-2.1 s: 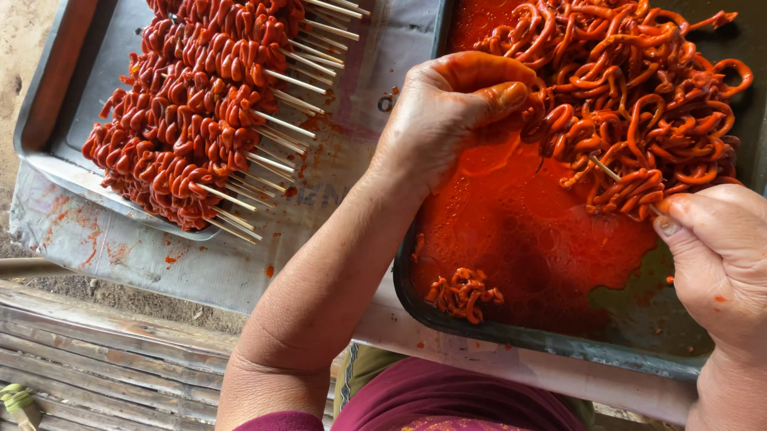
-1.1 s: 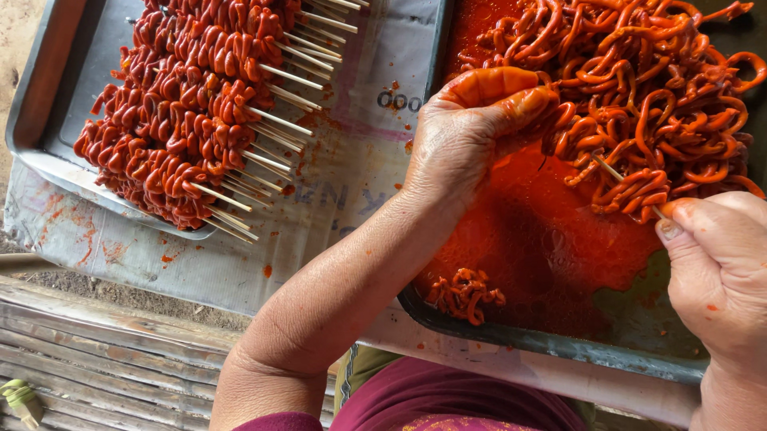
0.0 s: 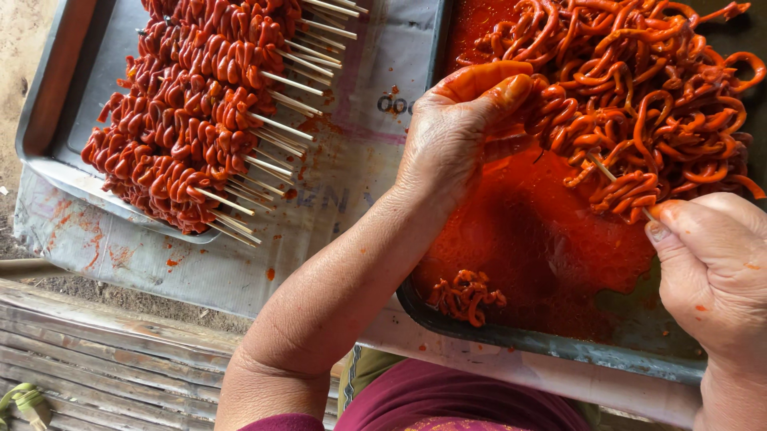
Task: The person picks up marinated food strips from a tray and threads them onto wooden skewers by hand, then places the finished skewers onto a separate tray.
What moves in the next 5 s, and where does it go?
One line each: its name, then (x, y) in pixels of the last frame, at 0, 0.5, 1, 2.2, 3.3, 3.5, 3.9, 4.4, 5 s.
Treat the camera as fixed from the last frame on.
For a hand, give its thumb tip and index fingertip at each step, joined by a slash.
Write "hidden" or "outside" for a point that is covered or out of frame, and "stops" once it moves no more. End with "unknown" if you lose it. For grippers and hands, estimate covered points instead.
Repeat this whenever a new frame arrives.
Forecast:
wooden skewer with red marinated strips: (626, 192) (619, 193) (618, 189) (615, 164) (612, 168) (612, 171) (618, 172) (614, 173) (596, 171)
red marinated food strip: (551, 113) (550, 117) (564, 124) (600, 135) (594, 132) (606, 148) (606, 152) (601, 151) (585, 151)
left hand: (518, 80)/(523, 72) (529, 92)/(536, 77) (529, 92)/(551, 82) (612, 174)/(620, 127) (596, 153)/(612, 126) (591, 141)/(614, 130) (569, 128)/(607, 128) (597, 161)/(613, 158) (592, 171)/(593, 152)
right hand: (650, 220)/(657, 220) (645, 223)/(652, 223) (645, 221)/(651, 218) (656, 222)/(672, 214) (655, 221)/(666, 219) (648, 222)/(664, 216) (656, 223)/(663, 218) (649, 229)/(664, 226) (646, 228)/(654, 221)

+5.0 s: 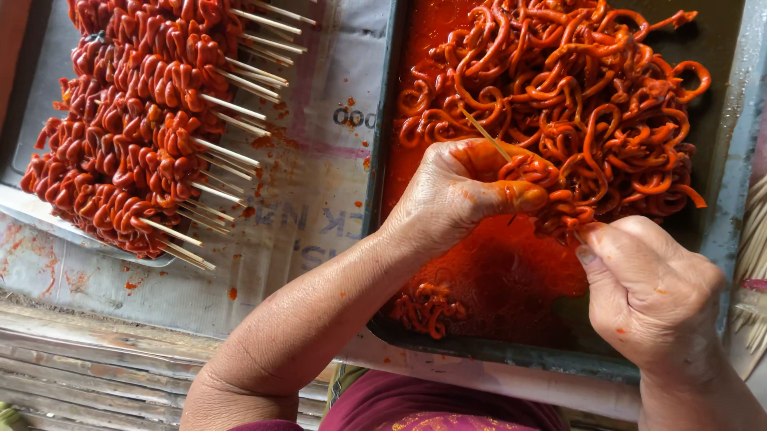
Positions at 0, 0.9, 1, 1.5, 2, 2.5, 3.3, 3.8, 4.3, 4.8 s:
wooden skewer with red marinated strips: (542, 190) (534, 189) (539, 186) (644, 144) (694, 136) (764, 126) (564, 164) (545, 168) (545, 175) (557, 158)
red marinated food strip: (531, 171) (519, 175) (523, 171) (639, 112) (694, 98) outside hidden hidden hidden hidden
red marinated food strip: hidden hidden hidden hidden (456, 110) (510, 47) (469, 89) (465, 92) (475, 104) (488, 113)
left hand: (537, 192)/(540, 171) (552, 214)/(557, 184) (546, 205)/(553, 180) (459, 110)/(455, 55) (448, 137)/(447, 132) (500, 53)/(510, 41) (435, 87)/(457, 77) (430, 85)/(459, 92) (452, 101)/(472, 107) (477, 110)/(481, 134)
right hand: (590, 247)/(595, 242) (582, 239)/(581, 235) (587, 236)/(589, 232) (663, 222)/(661, 225) (707, 223)/(700, 227) (763, 216)/(761, 212) (614, 213)/(624, 220) (590, 215)/(599, 217) stops

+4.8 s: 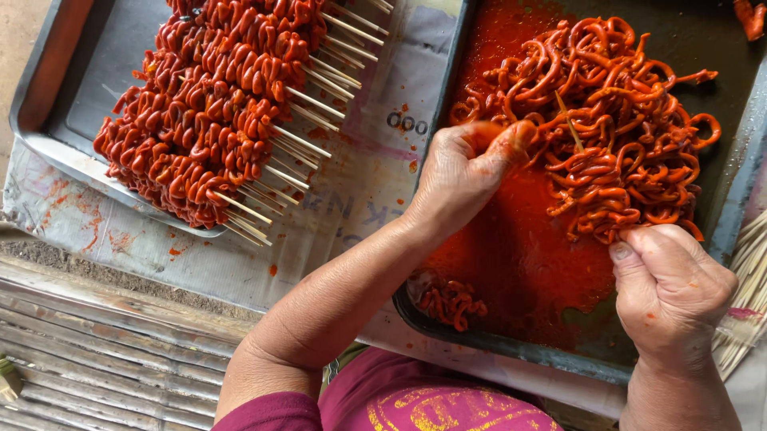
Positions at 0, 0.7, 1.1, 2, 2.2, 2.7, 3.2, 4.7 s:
wooden skewer with red marinated strips: (593, 186) (572, 198) (574, 198) (574, 198) (573, 200) (570, 205) (557, 206) (556, 206)
left hand: (528, 134)/(525, 155) (497, 117)/(516, 108) (501, 121)/(510, 116) (495, 119)/(502, 112) (499, 118)/(503, 105) (511, 127)/(511, 116) (491, 115)/(494, 108) (498, 126)/(512, 123)
right hand: (620, 240)/(628, 240) (600, 245)/(610, 240) (611, 244)/(616, 243) (611, 242)/(619, 245) (609, 240)/(616, 243) (606, 243)/(612, 244) (594, 250)/(601, 251) (588, 246)/(596, 247)

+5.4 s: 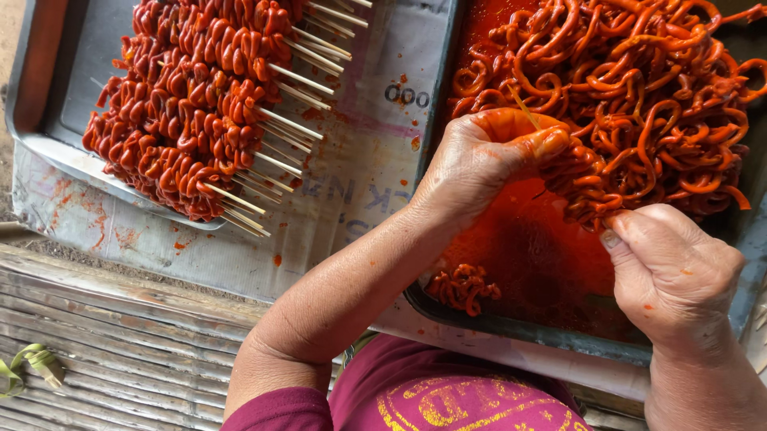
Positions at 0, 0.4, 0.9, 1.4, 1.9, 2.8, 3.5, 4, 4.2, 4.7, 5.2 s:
wooden skewer with red marinated strips: (575, 177) (600, 173) (696, 124) (709, 128) (671, 145) (586, 173) (577, 173) (593, 165) (578, 171) (577, 175) (575, 180)
red marinated food strip: (563, 153) (589, 152) (691, 83) (703, 84) (657, 109) hidden hidden hidden hidden hidden hidden
red marinated food strip: hidden hidden (488, 109) (564, 93) (551, 97) (528, 93) (536, 100) (530, 91) (532, 94) (532, 93) (536, 99)
left hand: (556, 137)/(565, 138) (573, 140)/(575, 114) (484, 158)/(483, 160) (552, 102)/(558, 85) (522, 87)/(530, 70) (491, 84)/(512, 86) (517, 109)/(532, 107) (499, 100)/(521, 87) (479, 86)/(504, 79) (494, 86)/(516, 85) (495, 90)/(510, 87)
right hand: (606, 225)/(618, 223) (647, 224)/(652, 224) (715, 212)/(705, 213) (732, 228)/(725, 213) (715, 223)/(720, 220) (634, 226)/(641, 225) (621, 228)/(627, 232) (629, 233)/(632, 227) (618, 228)/(627, 228) stops

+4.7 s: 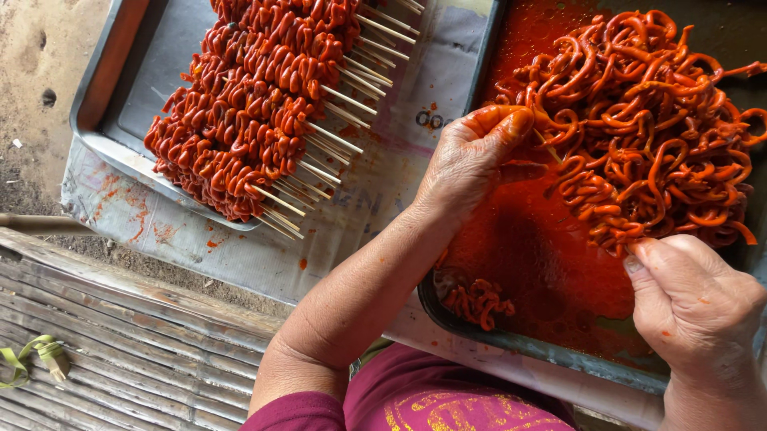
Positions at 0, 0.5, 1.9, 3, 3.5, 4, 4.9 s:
wooden skewer with red marinated strips: (592, 200) (591, 204) (592, 203) (617, 182) (606, 189) (584, 195) (713, 164)
red marinated food strip: (554, 125) (557, 131) (551, 134) (597, 138) (588, 153) (568, 163) (707, 116)
left hand: (521, 117)/(540, 117) (521, 121)/(533, 118) (528, 135)/(533, 124) (559, 159)/(567, 132) (563, 188)/(573, 180) (545, 182)/(548, 191) (493, 159)/(504, 153)
right hand: (633, 250)/(639, 249) (631, 253)/(639, 250) (628, 257)/(629, 255) (651, 253)/(656, 245) (642, 248)/(650, 249) (619, 255)/(627, 256) (720, 259)/(710, 252)

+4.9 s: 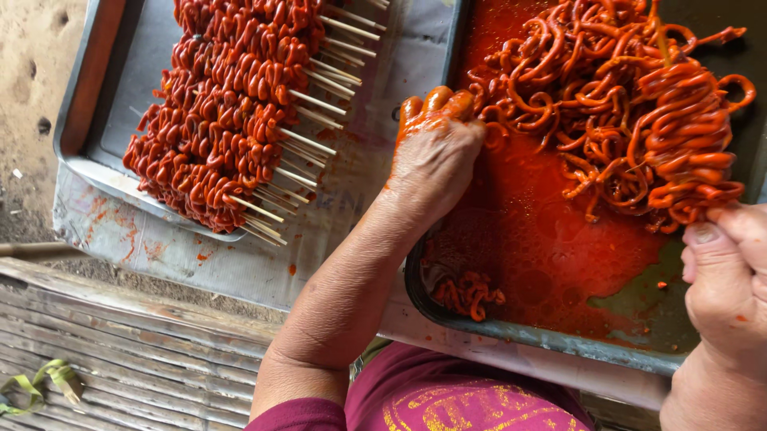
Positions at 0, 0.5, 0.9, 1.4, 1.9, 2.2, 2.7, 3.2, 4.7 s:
wooden skewer with red marinated strips: (686, 134) outside outside outside (658, 153) (622, 169) (606, 168) (603, 172) (591, 174)
red marinated food strip: (489, 120) (494, 119) (552, 109) (598, 84) (533, 124) (525, 128) (512, 137) (516, 137) (533, 88)
left hand: (468, 149)/(479, 142) (464, 152)/(481, 137) (535, 122)/(550, 84) (581, 131)/(592, 101) (536, 94)/(542, 82) (516, 95)/(524, 81) (507, 89)/(517, 65) (514, 97)/(518, 72) (516, 91)/(530, 95)
right hand: (700, 231)/(691, 224) outside outside outside (694, 245)/(694, 235) (666, 244)/(671, 240) (654, 246)/(662, 239) (650, 248)/(654, 240) (631, 241)/(635, 232)

